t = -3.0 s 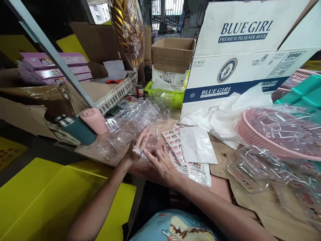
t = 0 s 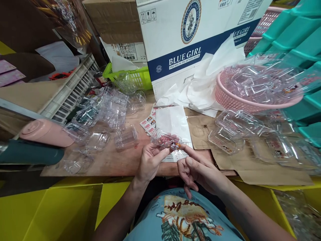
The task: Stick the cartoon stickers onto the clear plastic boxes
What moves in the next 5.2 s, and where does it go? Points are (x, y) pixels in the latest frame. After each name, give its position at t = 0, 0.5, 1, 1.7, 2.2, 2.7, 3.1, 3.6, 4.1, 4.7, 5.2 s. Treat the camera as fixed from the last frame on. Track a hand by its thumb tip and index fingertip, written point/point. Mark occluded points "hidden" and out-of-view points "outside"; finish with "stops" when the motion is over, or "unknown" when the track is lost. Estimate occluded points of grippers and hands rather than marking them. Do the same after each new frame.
clear plastic box: (166, 141) (169, 141) (167, 140) (163, 143) (234, 178) hidden hidden hidden hidden hidden hidden
clear plastic box: (126, 138) (126, 138) (126, 138) (126, 138) (126, 138) (126, 138) (126, 138) (126, 138) (126, 138) (126, 138) (149, 113)
empty white backing sheet: (172, 123) (172, 123) (172, 123) (172, 123) (172, 123) (172, 123) (170, 120) (191, 92) (214, 62) hidden hidden
left hand: (171, 149)/(172, 140) (156, 136)/(168, 135) (164, 138)/(170, 139) (164, 146)/(166, 145) (253, 208)/(254, 199) (181, 140)/(173, 118) (170, 131)/(170, 125) (180, 122)/(187, 110) (193, 132)/(204, 124) (126, 163)/(123, 152) (128, 146)/(108, 129)
right hand: (185, 159)/(172, 144) (184, 157)/(172, 143) (183, 156)/(172, 143) (187, 163)/(189, 146) (274, 192)/(251, 163) (310, 193)/(295, 174) (177, 128)/(177, 128) unknown

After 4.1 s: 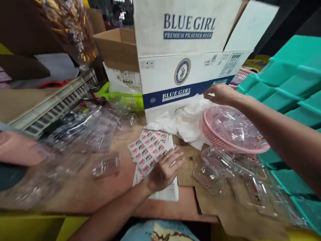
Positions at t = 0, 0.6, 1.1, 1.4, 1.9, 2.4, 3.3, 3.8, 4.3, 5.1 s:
clear plastic box: (106, 165) (106, 165) (136, 143) (135, 161) (127, 164) (117, 167) (117, 167) (117, 167) (117, 167) (114, 170)
cartoon sticker sheet: (148, 151) (148, 151) (148, 151) (148, 151) (148, 155) (163, 169) (163, 179) (171, 170) (157, 165) (157, 165)
cartoon sticker: hidden hidden hidden hidden hidden hidden (153, 154) (165, 144) (158, 146) (174, 135)
left hand: (177, 168)/(188, 162) (97, 205)/(96, 193) (106, 178)/(86, 158) (134, 168)/(133, 151) (131, 161)/(128, 144) (153, 150)/(152, 147) (154, 157)/(156, 157) (159, 156)/(164, 143) (156, 143)/(165, 148) (130, 174)/(130, 158)
right hand: (217, 74)/(207, 87) (102, 165)/(104, 158) (132, 153)/(136, 154) (139, 173)/(147, 166) (160, 150)/(161, 143) (165, 149)/(167, 148) (155, 154)/(153, 157) (169, 145)/(167, 150) (164, 157)/(160, 151) (181, 159)/(182, 143)

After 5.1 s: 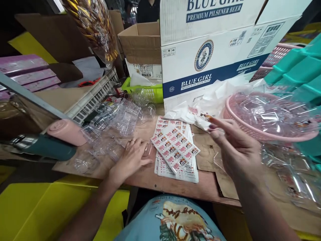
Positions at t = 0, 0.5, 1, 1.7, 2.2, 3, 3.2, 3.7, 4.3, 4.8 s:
clear plastic box: (142, 149) (157, 151) (173, 144) (172, 143) (172, 143) (171, 141) (171, 142) (170, 142) (171, 143) (264, 213)
cartoon sticker: (200, 114) (181, 114) (187, 110) (176, 142) (174, 145) (174, 143) (173, 143) (174, 143) (175, 146) hidden
left hand: (154, 154)/(154, 141) (156, 164)/(161, 140) (168, 141)/(175, 142) (177, 149)/(177, 144) (176, 149)/(176, 144) (176, 148)/(174, 144) (176, 148)/(174, 144) (169, 142)/(171, 143) (172, 148)/(175, 150) (239, 214)/(246, 207)
right hand: (207, 136)/(209, 120) (173, 159)/(185, 120) (183, 145)/(191, 122) (205, 185)/(187, 147) (198, 182)/(185, 149) (195, 176)/(184, 147) (193, 175)/(183, 147) (188, 171)/(181, 147) (179, 175)/(186, 149) (261, 229)/(287, 196)

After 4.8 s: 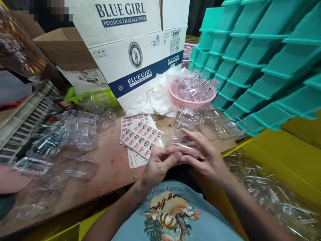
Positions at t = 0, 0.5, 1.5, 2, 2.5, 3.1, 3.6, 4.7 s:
clear plastic box: (80, 169) (80, 169) (80, 169) (80, 169) (80, 169) (80, 169) (83, 169) (128, 136)
cartoon sticker sheet: (142, 139) (145, 137) (135, 136) (137, 140) (128, 152) stops
cartoon sticker: hidden hidden (130, 127) (136, 123) (128, 129) (132, 117) (104, 124) (129, 137)
left hand: (175, 154)/(180, 148) (133, 140)/(129, 136) (127, 131)/(130, 130) (130, 133)/(132, 134) (118, 126)/(137, 125) (121, 145)/(117, 131) (93, 163)/(95, 165) (131, 140)/(130, 135)
right hand: (189, 156)/(193, 129) (195, 140)/(193, 125) (131, 127)/(131, 127) (137, 121)/(138, 125) (134, 127)/(132, 126) (139, 114)/(140, 114) (115, 158)/(108, 128) (151, 145)/(137, 139)

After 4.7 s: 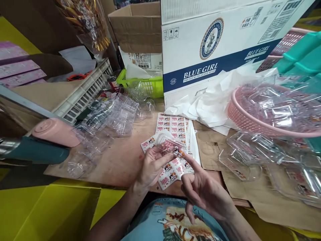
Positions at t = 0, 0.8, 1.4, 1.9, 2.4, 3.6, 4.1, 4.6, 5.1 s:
cartoon sticker sheet: (165, 163) (165, 163) (165, 163) (168, 163) (185, 158) (171, 154) (171, 158) (173, 156) (175, 154)
left hand: (176, 155)/(175, 147) (174, 156)/(173, 147) (166, 149)/(167, 150) (182, 165)/(181, 149) (176, 158)/(174, 147) (166, 146)/(166, 141) (169, 149)/(169, 145) stops
right hand: (208, 181)/(181, 154) (200, 173)/(179, 152) (185, 175)/(185, 150) unknown

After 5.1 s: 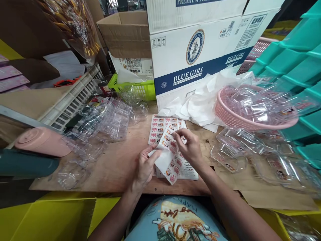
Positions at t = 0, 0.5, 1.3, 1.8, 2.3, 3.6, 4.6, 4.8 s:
clear plastic box: (72, 176) (72, 176) (72, 176) (72, 176) (72, 176) (165, 148) stops
cartoon sticker sheet: (170, 154) (170, 155) (171, 147) (147, 141) stops
cartoon sticker: hidden (162, 145) (182, 124) (163, 131) hidden (174, 137) (171, 149) (170, 148)
left hand: (163, 150)/(162, 147) (162, 149)/(162, 147) (161, 143)/(163, 139) (167, 159)/(175, 142) (115, 155)/(103, 140) (166, 151)/(167, 143) (171, 155)/(171, 148) (171, 155)/(170, 148)
right hand: (171, 137)/(171, 143) (166, 144)/(166, 145) (187, 127)/(187, 127) (178, 147)/(171, 137) unknown

